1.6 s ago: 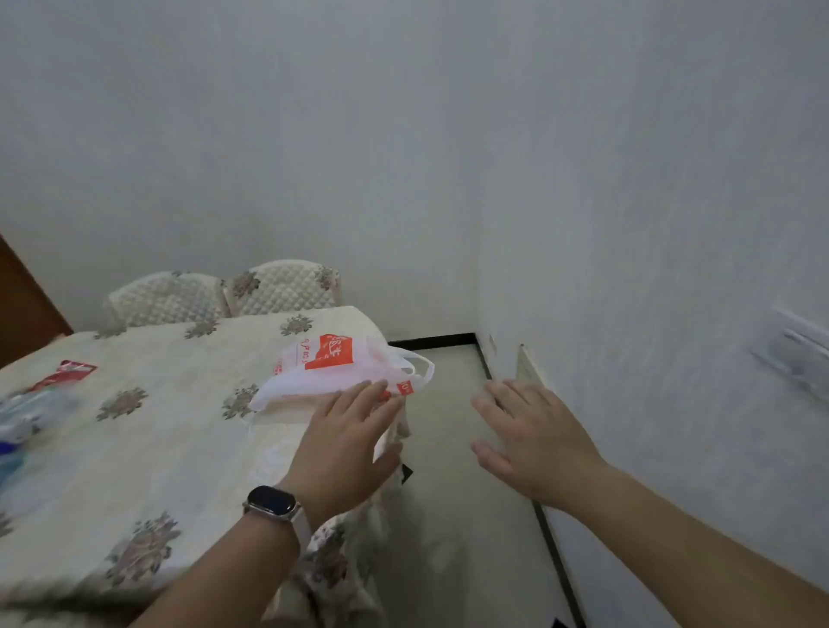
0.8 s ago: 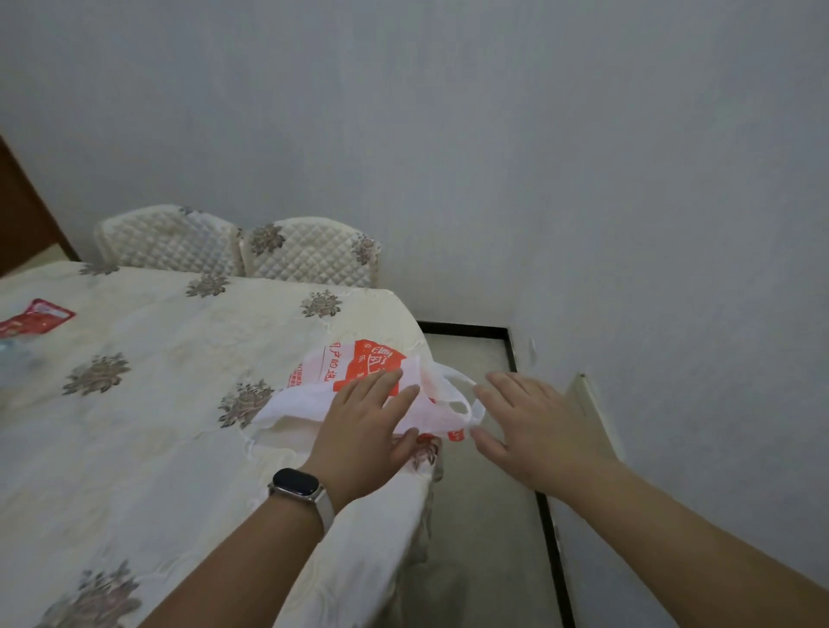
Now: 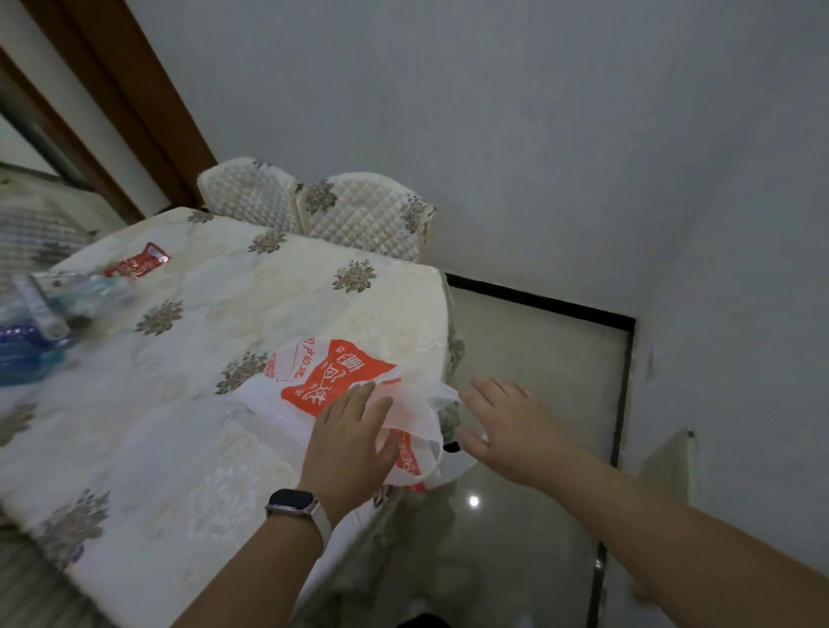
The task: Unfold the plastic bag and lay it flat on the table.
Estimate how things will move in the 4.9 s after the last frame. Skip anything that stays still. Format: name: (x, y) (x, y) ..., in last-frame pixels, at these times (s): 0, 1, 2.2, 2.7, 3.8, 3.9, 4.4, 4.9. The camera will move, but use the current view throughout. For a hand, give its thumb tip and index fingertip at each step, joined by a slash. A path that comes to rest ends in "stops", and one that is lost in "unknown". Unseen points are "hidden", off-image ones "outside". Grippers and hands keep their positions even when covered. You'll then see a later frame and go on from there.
white plastic bag with red print: (339, 395) (365, 398) (363, 336) (330, 360) (328, 397) (322, 392) (311, 342) (323, 351)
left hand: (395, 437)/(386, 404) (297, 366)/(307, 346) (283, 340)/(244, 343) (183, 422)/(185, 415) (279, 454)/(276, 435) (258, 452)/(250, 434) (233, 375)/(219, 410) (202, 405)/(216, 432)
right hand: (460, 426)/(461, 393) (379, 357)/(370, 344) (343, 228)/(337, 229) (342, 236)/(344, 238) (369, 344)/(369, 342) (365, 329)/(367, 330) (330, 251)/(345, 256) (359, 267)/(372, 264)

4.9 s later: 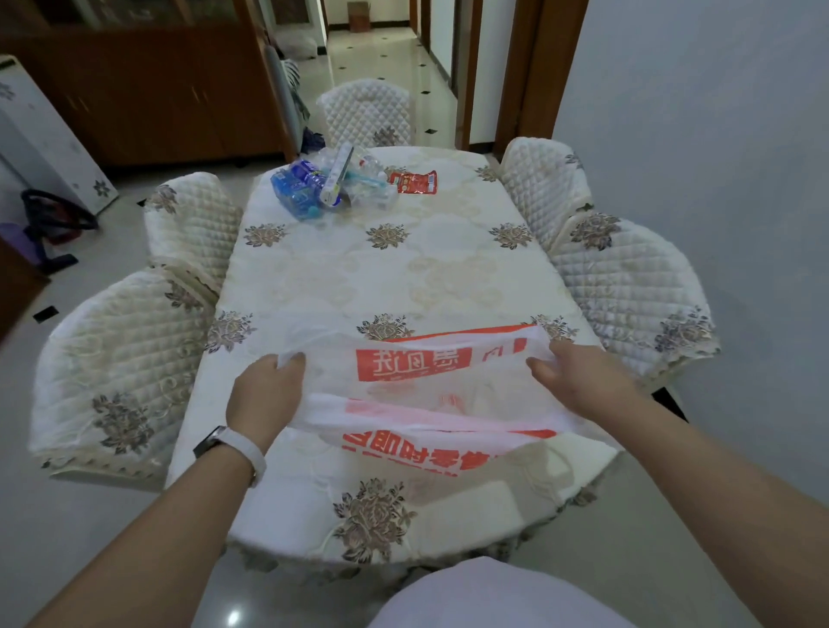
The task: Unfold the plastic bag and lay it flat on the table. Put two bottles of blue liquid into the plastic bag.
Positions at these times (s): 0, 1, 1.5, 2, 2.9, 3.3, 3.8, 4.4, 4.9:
white plastic bag with red print: (427, 395) (438, 386) (437, 389) (469, 386) (452, 392) stops
left hand: (299, 355)/(292, 382) (392, 336)/(399, 340) (398, 282)/(400, 297) (432, 364)/(439, 325) (399, 430)/(396, 410) (374, 459)/(375, 421) (295, 503)/(294, 455) outside outside
right hand: (535, 356)/(555, 361) (438, 399)/(440, 381) (457, 449)/(447, 422) (461, 372)/(464, 334) (455, 405)/(462, 364) (432, 456)/(445, 418) (364, 498)/(372, 445) outside/(16, 467) outside

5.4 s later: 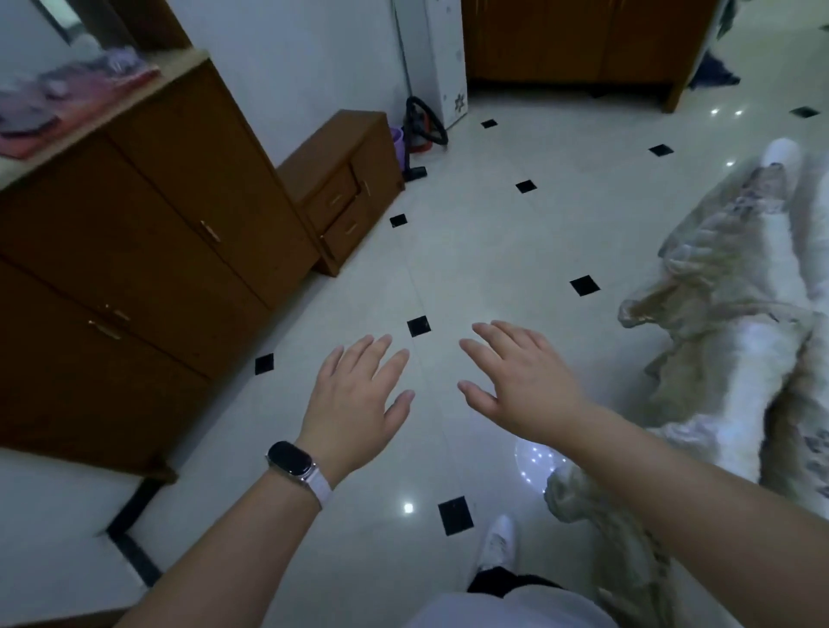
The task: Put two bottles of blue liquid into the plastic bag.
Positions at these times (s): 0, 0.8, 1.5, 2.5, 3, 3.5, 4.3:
left hand: (406, 393)/(397, 359) (550, 198)/(555, 177) (625, 88)/(636, 78) outside outside outside outside
right hand: (469, 384)/(475, 350) (618, 205)/(637, 195) (675, 106)/(703, 104) outside outside outside outside

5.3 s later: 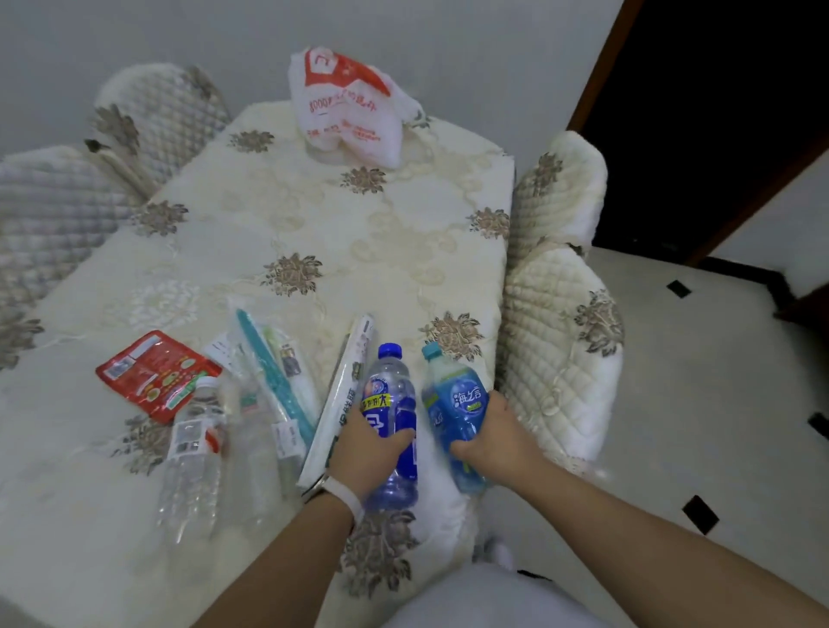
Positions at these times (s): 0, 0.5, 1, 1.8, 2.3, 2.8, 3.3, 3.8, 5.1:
drink bottle with dark blue cap: (389, 425) (430, 396) (601, 329) (721, 226) (738, 138) (730, 102) (670, 65) (564, 35) (407, 22)
wide drink bottle with light blue cap: (456, 414) (532, 360) (729, 303) (813, 241) (820, 155) (797, 111) (724, 70) (609, 21) (416, 6)
left hand: (410, 434)/(373, 405) (458, 422)/(429, 393) (627, 357)/(607, 320) (735, 252)/(720, 218) (751, 158)/(730, 126) (742, 118)/(721, 93) (684, 78)/(663, 61) (579, 45)/(556, 35) (417, 36)/(403, 26)
right hand: (448, 447)/(477, 406) (536, 401)/(562, 343) (733, 347)/(760, 291) (801, 268)/outside (803, 173)/outside (784, 127)/(803, 112) (718, 88)/(725, 70) (607, 42)/(610, 22) (427, 26)/(407, 6)

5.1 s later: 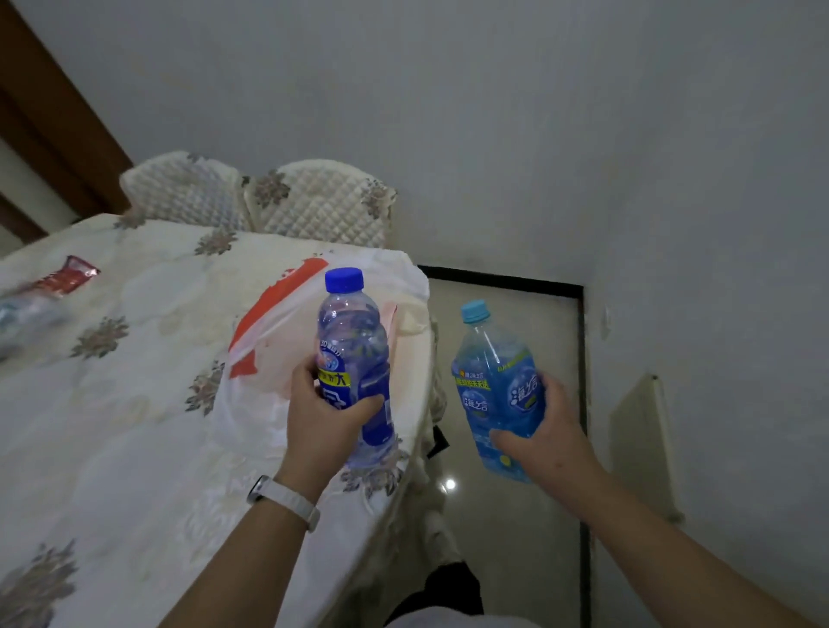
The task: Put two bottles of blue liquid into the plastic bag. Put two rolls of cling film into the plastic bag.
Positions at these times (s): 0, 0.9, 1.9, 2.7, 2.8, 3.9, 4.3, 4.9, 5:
drink bottle with dark blue cap: (352, 369) (278, 303) (268, 341) (271, 353) stops
wide drink bottle with light blue cap: (499, 391) (322, 261) (304, 302) stops
left hand: (375, 403)/(335, 362) (311, 333)/(264, 309) (306, 356)/(251, 347) (306, 396)/(267, 387) (309, 414)/(272, 406) unknown
right hand: (495, 437)/(520, 374) (336, 310)/(339, 273) (315, 338)/(319, 299) (345, 350)/(336, 336) (341, 368)/(329, 354) outside unknown

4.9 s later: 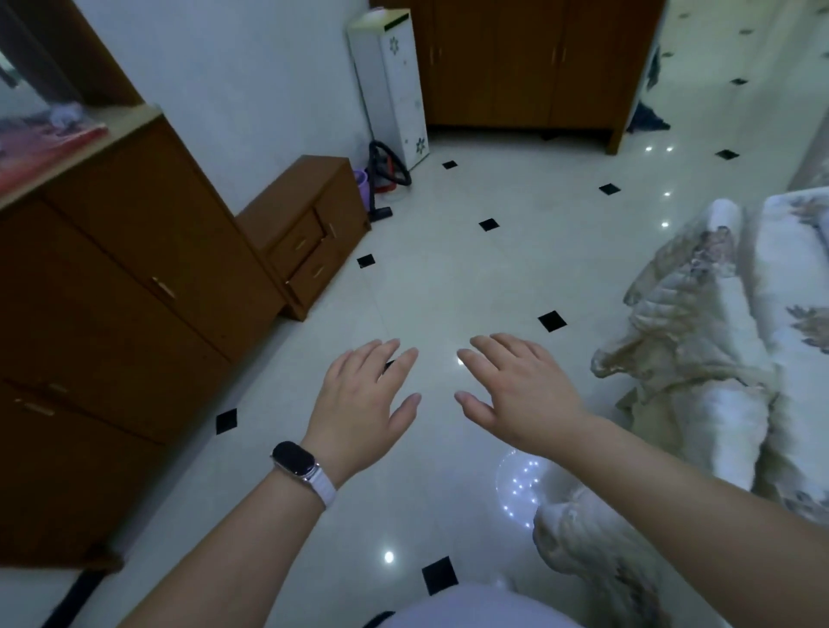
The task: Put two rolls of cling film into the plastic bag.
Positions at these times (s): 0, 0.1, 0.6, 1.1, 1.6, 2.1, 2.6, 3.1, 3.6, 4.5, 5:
left hand: (411, 395)/(404, 356) (417, 367)/(412, 331) (433, 243)/(434, 224) (482, 175)/(490, 162) (591, 122)/(601, 111) (667, 93)/(683, 83) (718, 61)/(738, 53) (821, 81)/outside outside outside outside
right hand: (465, 393)/(473, 358) (471, 366)/(481, 335) (472, 247)/(488, 232) (515, 186)/(536, 178) (622, 133)/(643, 132) (691, 109)/(715, 111) (730, 73)/(758, 75) outside outside outside outside

